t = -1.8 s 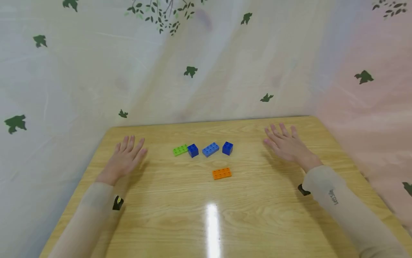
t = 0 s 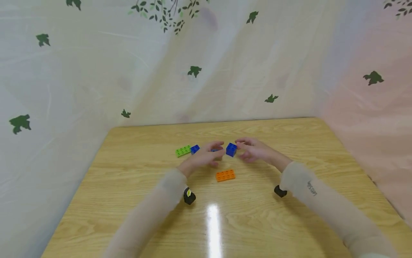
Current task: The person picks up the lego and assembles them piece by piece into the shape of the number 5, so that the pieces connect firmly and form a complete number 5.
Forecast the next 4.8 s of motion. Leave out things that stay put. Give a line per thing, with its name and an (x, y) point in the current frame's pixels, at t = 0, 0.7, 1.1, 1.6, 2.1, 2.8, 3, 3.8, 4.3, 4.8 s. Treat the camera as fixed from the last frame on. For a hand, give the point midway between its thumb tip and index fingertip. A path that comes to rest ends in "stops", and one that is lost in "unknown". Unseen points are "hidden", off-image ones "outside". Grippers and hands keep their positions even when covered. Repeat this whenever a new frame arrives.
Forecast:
dark blue square lego brick: (231, 150) (231, 156) (231, 156) (230, 153) (230, 165) (230, 168) (230, 168) (232, 171) stops
left hand: (226, 146) (229, 154) (229, 153) (228, 151) (228, 162) (227, 165) (228, 165) (228, 167) (226, 169) (225, 170)
right hand: (237, 143) (235, 151) (235, 152) (234, 149) (233, 160) (232, 164) (233, 164) (235, 167) stops

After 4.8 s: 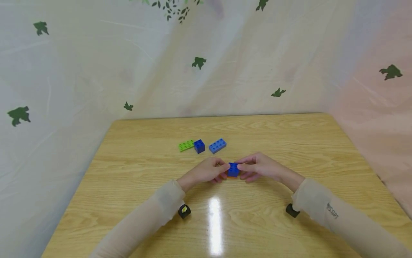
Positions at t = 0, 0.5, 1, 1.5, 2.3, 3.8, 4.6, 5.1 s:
light blue flat lego plate: (218, 145) (218, 145) (218, 145) (219, 147) (222, 150) (222, 153) (227, 157) (228, 162)
left hand: (230, 167) (230, 167) (228, 164) (221, 148) (220, 148) (217, 154) (222, 158) (222, 163)
right hand: (237, 166) (237, 166) (236, 164) (230, 142) (229, 150) (229, 151) (236, 156) (235, 162)

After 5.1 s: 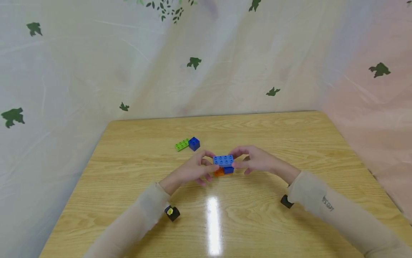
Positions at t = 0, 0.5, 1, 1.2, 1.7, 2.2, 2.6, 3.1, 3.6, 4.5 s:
dark blue square lego brick: (194, 144) (194, 144) (194, 144) (194, 144) (194, 144) (194, 144) (194, 144) (194, 144) (195, 143) (204, 144)
left hand: (218, 161) (218, 163) (219, 164) (219, 164) (219, 164) (208, 153) (196, 141) (197, 142) (196, 142) (205, 143)

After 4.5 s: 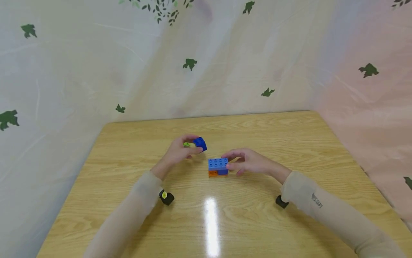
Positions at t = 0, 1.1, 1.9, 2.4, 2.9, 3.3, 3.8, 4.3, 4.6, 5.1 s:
dark blue square lego brick: (200, 144) (211, 158) (212, 158) (213, 159) stops
left hand: (202, 144) (213, 159) (216, 161) (216, 162) (216, 163) (216, 164) (217, 164) (205, 158) (186, 144) (181, 144)

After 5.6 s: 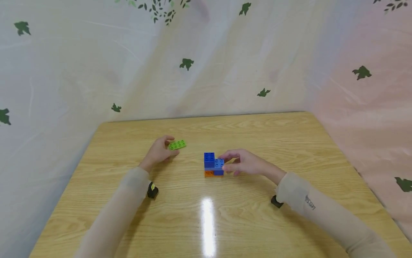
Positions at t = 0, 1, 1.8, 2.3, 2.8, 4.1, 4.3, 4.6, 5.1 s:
lime green flat lego plate: (177, 145) (184, 143) (215, 149) (214, 154) stops
left hand: (177, 145) (185, 145) (214, 153) (213, 157) stops

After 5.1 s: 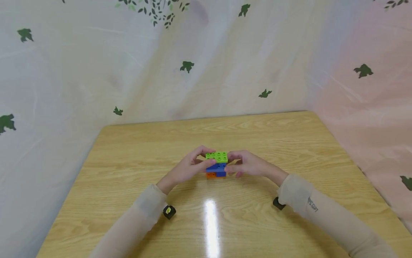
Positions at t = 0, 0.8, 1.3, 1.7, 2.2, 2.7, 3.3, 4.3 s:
dark blue square lego brick: (221, 174) (221, 174) (221, 174) (221, 174) (221, 175) (225, 175) (222, 163) (219, 163)
light blue flat lego plate: (217, 169) (217, 169) (217, 169) (217, 169) (218, 170) (220, 166) (216, 153) (213, 155)
dark blue square lego brick: (212, 167) (212, 167) (212, 167) (212, 167) (212, 166) (214, 158) (210, 144) (209, 147)
lime green flat lego plate: (216, 158) (216, 158) (217, 157) (217, 157) (217, 157) (218, 148) (214, 134) (212, 140)
left hand: (215, 158) (216, 157) (213, 158) (213, 159) (212, 160) (213, 151) (209, 137) (207, 143)
right hand: (224, 166) (225, 166) (224, 156) (224, 158) (224, 159) (226, 147) (222, 134) (219, 141)

